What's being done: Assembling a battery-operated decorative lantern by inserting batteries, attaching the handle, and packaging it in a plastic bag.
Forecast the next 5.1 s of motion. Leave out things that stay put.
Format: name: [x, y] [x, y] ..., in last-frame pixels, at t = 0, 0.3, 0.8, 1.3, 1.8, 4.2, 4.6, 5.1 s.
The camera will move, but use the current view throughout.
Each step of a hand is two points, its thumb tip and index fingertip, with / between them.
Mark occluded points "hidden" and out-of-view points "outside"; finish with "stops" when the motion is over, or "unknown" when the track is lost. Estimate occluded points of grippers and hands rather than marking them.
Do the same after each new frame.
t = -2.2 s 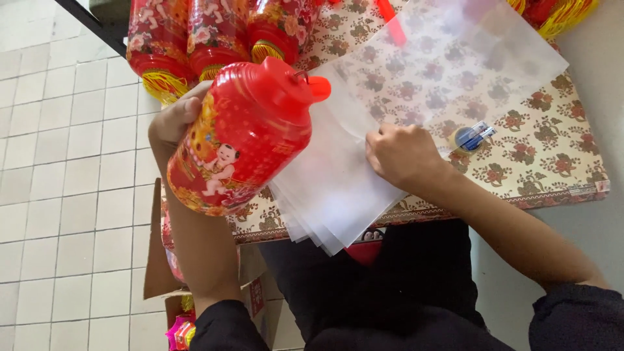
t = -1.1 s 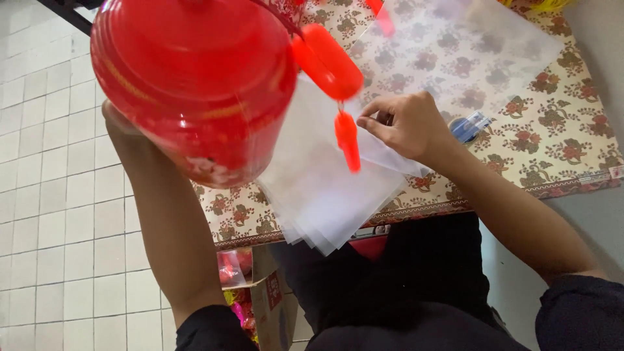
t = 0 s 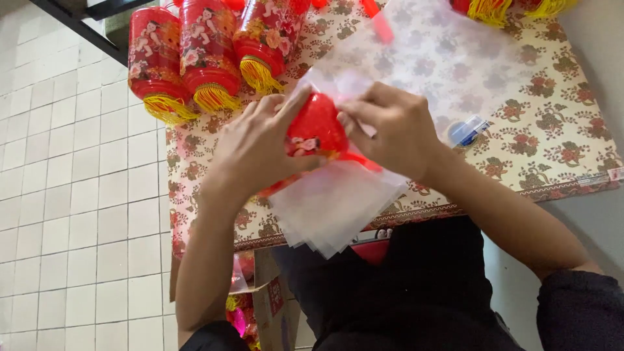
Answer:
red decorative lantern with handle: [300, 138] [308, 129] [304, 133] [302, 121] [327, 108] [378, 57] [374, 130] [375, 119]
clear plastic bag: [424, 73] [425, 70] [414, 77] [384, 91] [378, 93] [351, 53] [346, 82] [348, 76]
left hand: [321, 167]/[307, 96] [331, 154]/[287, 75] [288, 130]/[292, 100] [235, 116]/[269, 109] [201, 109]/[255, 107] [242, 5]/outside [250, 26]/[292, 9] [285, 39]/[284, 31]
right hand: [343, 118]/[342, 111] [338, 136]/[322, 118] [307, 157]/[290, 120] [277, 173]/[263, 131] [244, 189]/[240, 164] outside outside/[406, 6] [410, 3]/[406, 7]

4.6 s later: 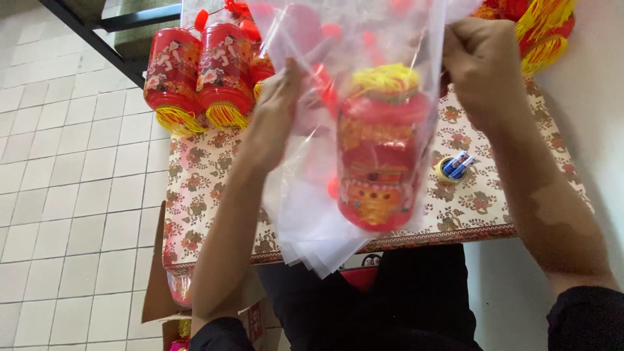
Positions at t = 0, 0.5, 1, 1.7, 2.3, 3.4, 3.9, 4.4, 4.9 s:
red decorative lantern with handle: [382, 156] [384, 146] [389, 169] [378, 168] [366, 170] [393, 162] [401, 147] [391, 138] [411, 133]
clear plastic bag: [356, 112] [359, 104] [362, 124] [358, 132] [341, 130] [365, 130] [372, 119] [370, 120] [384, 132]
left hand: [287, 56]/[319, 45] [314, 70]/[310, 63] [308, 83]/[311, 69] [291, 79]/[283, 81] [287, 79]/[263, 65] [290, 86]/[294, 70] [276, 98]/[291, 78] [272, 92]/[291, 77] [293, 102]/[299, 99]
right hand: [424, 37]/[415, 55] [419, 52]/[414, 55] [447, 52]/[441, 84] [450, 49]/[466, 53] [426, 73]/[415, 113] [463, 45]/[461, 68] [489, 35]/[509, 19] [455, 51]/[450, 42] [455, 47]/[456, 59]

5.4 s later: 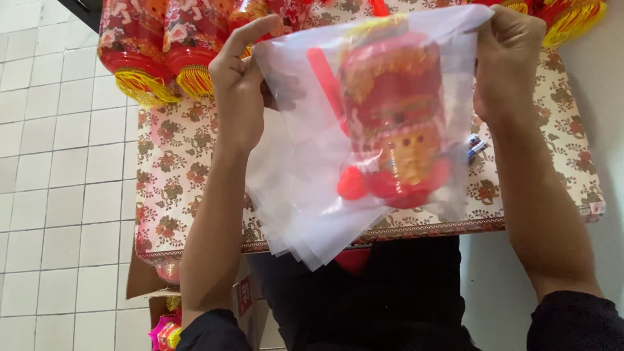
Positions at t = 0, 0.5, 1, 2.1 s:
red decorative lantern with handle: [393, 115] [386, 117] [377, 105] [269, 12]
clear plastic bag: [371, 117] [368, 114] [355, 110] [247, 44]
left hand: [260, 60]/[272, 16] [271, 57]/[297, 53] [292, 59]/[275, 37] outside
right hand: [459, 7]/[451, 33] [471, 18]/[463, 32] [415, 48]/[423, 25] outside

